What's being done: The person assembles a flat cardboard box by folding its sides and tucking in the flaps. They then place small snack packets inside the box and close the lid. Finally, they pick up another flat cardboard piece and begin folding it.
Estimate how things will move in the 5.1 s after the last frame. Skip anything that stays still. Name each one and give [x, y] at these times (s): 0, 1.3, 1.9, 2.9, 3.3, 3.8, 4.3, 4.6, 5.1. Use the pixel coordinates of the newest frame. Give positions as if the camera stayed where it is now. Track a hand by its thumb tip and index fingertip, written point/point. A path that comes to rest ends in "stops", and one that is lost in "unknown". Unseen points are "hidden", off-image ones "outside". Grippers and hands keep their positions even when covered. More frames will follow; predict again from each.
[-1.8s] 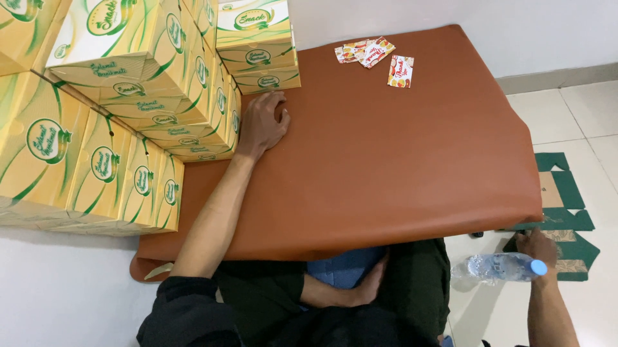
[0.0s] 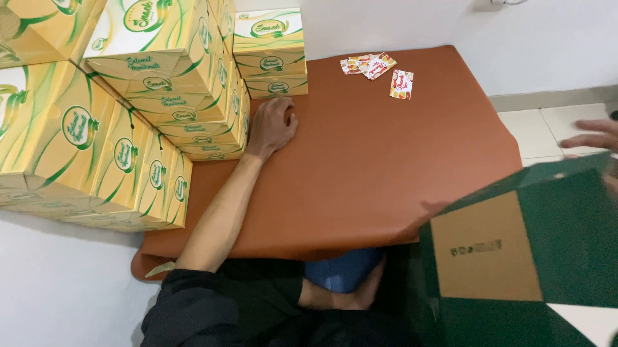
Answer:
green and brown cardboard box: [521, 260] [365, 166] [359, 161] [361, 163] [359, 163] [359, 163] [360, 160] [361, 157] [354, 153]
left hand: [293, 114]/[292, 104] [283, 105]/[292, 96] [309, 131]/[301, 88] [311, 130]/[309, 116] [310, 131]/[307, 116] [311, 130]/[308, 115] [299, 137]/[301, 116] [313, 200]/[296, 173] [348, 213]/[335, 194]
right hand: [559, 161]/[556, 129] [424, 196]/[448, 154] [386, 207]/[403, 181] [429, 120]/[428, 108] [399, 205]/[420, 173] [387, 211]/[378, 208] [383, 208]/[373, 196] [384, 207]/[370, 190] [377, 209]/[367, 191]

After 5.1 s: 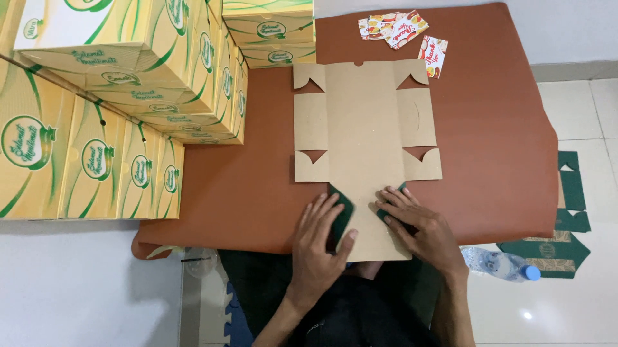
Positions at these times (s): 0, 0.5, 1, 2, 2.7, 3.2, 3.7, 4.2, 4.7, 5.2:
green and brown cardboard box: [366, 157] [367, 156] [370, 156] [370, 153] [370, 153] [368, 155] [365, 153] [366, 152] [365, 175] [383, 179]
left hand: [352, 232]/[341, 205] [357, 233]/[351, 205] [319, 226]/[335, 210] [367, 235]/[380, 207] [363, 237]/[369, 215] [352, 199]/[324, 158] [364, 199]/[352, 158] [326, 189]/[321, 172] [316, 255]/[346, 231] [345, 176]/[342, 138]
right hand: [386, 220]/[376, 200] [376, 228]/[372, 208] [407, 215]/[402, 198] [389, 237]/[415, 209] [404, 187]/[431, 162] [395, 188]/[379, 178] [380, 193]/[379, 172] [407, 193]/[422, 168] [417, 258]/[398, 226] [441, 162]/[457, 134]

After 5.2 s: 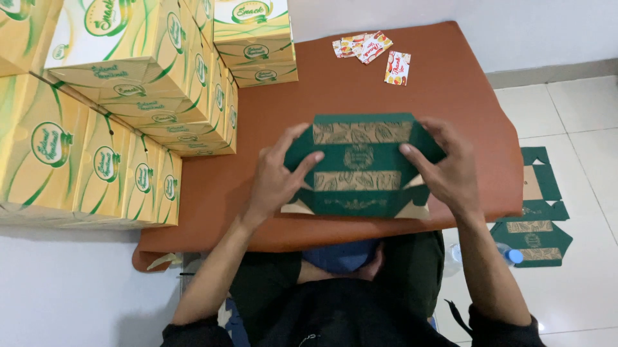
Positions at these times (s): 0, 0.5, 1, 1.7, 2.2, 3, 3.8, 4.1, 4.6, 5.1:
green and brown cardboard box: [357, 166] [341, 138] [340, 137] [336, 127] [337, 128] [341, 111] [338, 129] [338, 131] [341, 136] [351, 173]
left hand: [322, 163]/[317, 131] [315, 121]/[311, 104] [334, 132]/[315, 100] [322, 125]/[307, 86] [318, 131]/[302, 79] [313, 115]/[306, 106] [309, 141]/[323, 130] [331, 142]/[333, 129] [331, 145]/[336, 133] [338, 184]/[342, 162]
right hand: [406, 148]/[416, 123] [368, 115]/[367, 93] [340, 133]/[359, 99] [353, 119]/[359, 89] [353, 141]/[360, 92] [365, 107]/[387, 63] [345, 138]/[343, 132] [343, 135]/[342, 130] [357, 122]/[355, 118] [352, 149]/[343, 138]

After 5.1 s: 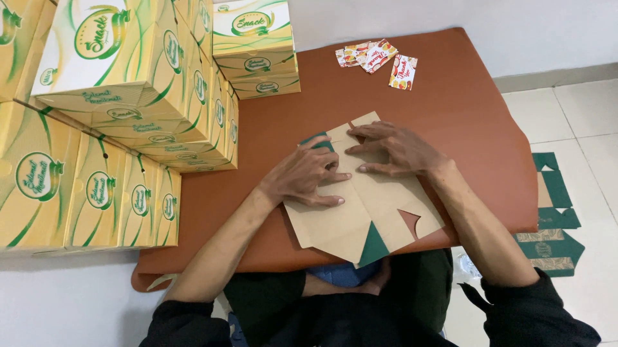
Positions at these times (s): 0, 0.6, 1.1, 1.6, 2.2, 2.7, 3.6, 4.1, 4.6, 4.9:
green and brown cardboard box: [359, 191] [347, 179] [345, 163] [342, 162] [343, 155] [344, 155] [340, 155] [340, 151] stops
left hand: [345, 203]/[349, 179] [340, 190]/[353, 162] [321, 168]/[344, 161] [328, 193]/[342, 154] [320, 154]/[335, 144] [322, 154]/[335, 145] [328, 179]/[333, 148] [299, 149]/[272, 171] [314, 160]/[311, 173] [327, 182]/[327, 180]
right hand: [360, 167]/[351, 154] [355, 150]/[361, 131] [356, 149]/[347, 128] [359, 151]/[348, 133] [376, 128]/[379, 129] [370, 140]/[376, 140] [354, 213]/[359, 190] [356, 209]/[353, 207] [356, 210]/[353, 206] [350, 218]/[352, 193]

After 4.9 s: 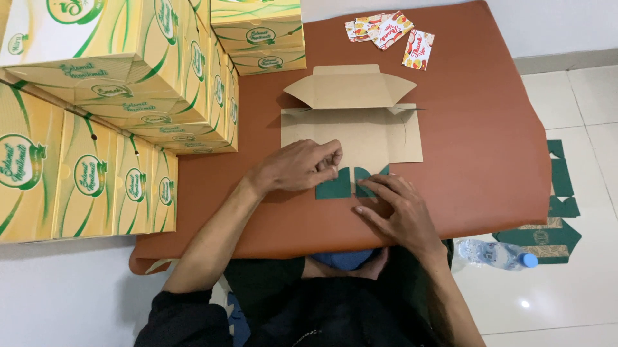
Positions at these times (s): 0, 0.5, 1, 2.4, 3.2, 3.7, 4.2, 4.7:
green and brown cardboard box: [351, 134] [350, 135] [348, 130] [353, 137] [358, 136] [358, 135] [356, 154] [357, 143]
left hand: [335, 169]/[336, 166] [322, 193]/[306, 184] [342, 191]/[333, 178] [344, 173]/[338, 152] [335, 249]/[338, 234] [334, 273]/[339, 269] [336, 195]/[349, 170] [327, 118]/[346, 93]
right hand: [358, 207]/[360, 181] [395, 192]/[399, 168] [365, 188]/[366, 170] [356, 175]/[358, 149] [360, 172]/[360, 149] [359, 175]/[362, 150] [386, 196]/[379, 177] [399, 117]/[401, 110]

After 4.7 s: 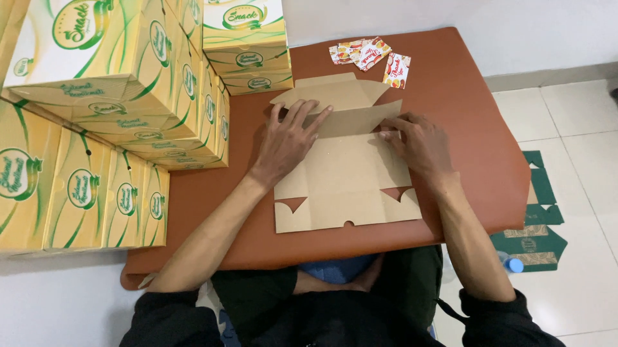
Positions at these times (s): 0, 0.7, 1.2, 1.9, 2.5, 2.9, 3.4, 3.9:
green and brown cardboard box: [343, 156] [340, 156] [339, 156] [339, 155] [341, 157] [338, 157] [347, 172] [325, 137]
left hand: [314, 133]/[330, 110] [317, 130]/[328, 102] [300, 133]/[285, 144] [323, 151]/[321, 148] [340, 162]/[327, 133] [343, 176]/[332, 138] [306, 151]/[316, 122] [303, 129]/[304, 103]
right hand: [381, 131]/[383, 125] [361, 153]/[357, 144] [349, 171]/[349, 164] [349, 162]/[352, 159] [372, 130]/[383, 111] [374, 128]/[382, 105] [395, 190]/[394, 175] [355, 161]/[360, 159]

